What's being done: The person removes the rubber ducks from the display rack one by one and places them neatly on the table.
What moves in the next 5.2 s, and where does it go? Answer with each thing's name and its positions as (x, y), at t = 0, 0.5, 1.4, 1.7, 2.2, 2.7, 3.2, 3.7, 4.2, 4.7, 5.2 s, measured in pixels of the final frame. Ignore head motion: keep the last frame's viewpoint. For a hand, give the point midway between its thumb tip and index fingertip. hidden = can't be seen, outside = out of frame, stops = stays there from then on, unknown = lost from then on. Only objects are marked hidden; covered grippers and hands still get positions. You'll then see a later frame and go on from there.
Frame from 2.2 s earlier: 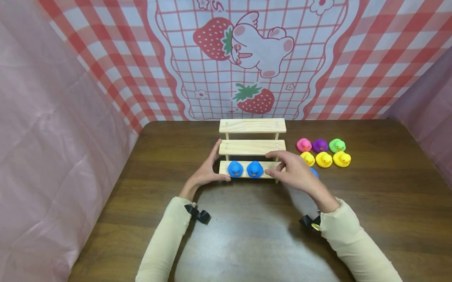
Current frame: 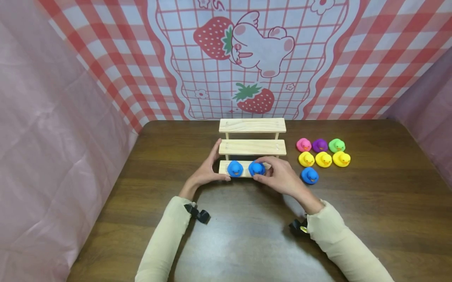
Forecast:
blue rubber duck: (257, 169) (264, 168) (288, 162) (297, 161) (309, 163) (320, 164) (327, 168) (330, 174) stops
right hand: (259, 169) (265, 168) (291, 162) (299, 161) (311, 162) (323, 164) (330, 168) (332, 172) stops

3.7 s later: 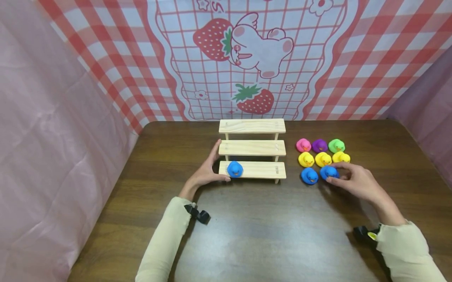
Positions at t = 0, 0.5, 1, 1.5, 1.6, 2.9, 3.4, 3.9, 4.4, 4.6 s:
right hand: (331, 172) (330, 174) (329, 174) (330, 175) (331, 174) (291, 162) (287, 160) (278, 162) (267, 166) (261, 167)

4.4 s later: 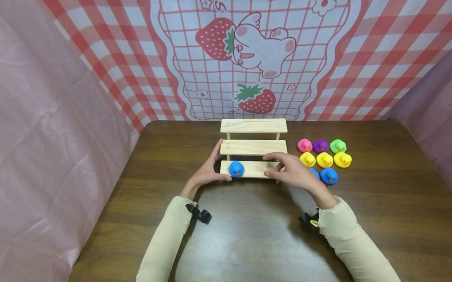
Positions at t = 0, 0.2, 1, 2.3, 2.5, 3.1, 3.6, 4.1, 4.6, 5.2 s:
blue rubber duck: (237, 169) (237, 169) (237, 169) (236, 169) (237, 169) (245, 169) (261, 169) (287, 167) (312, 166) (335, 166)
right hand: (268, 165) (263, 166) (247, 169) (239, 170) (240, 170) (249, 170) (265, 170) (290, 169) (316, 167) (339, 166)

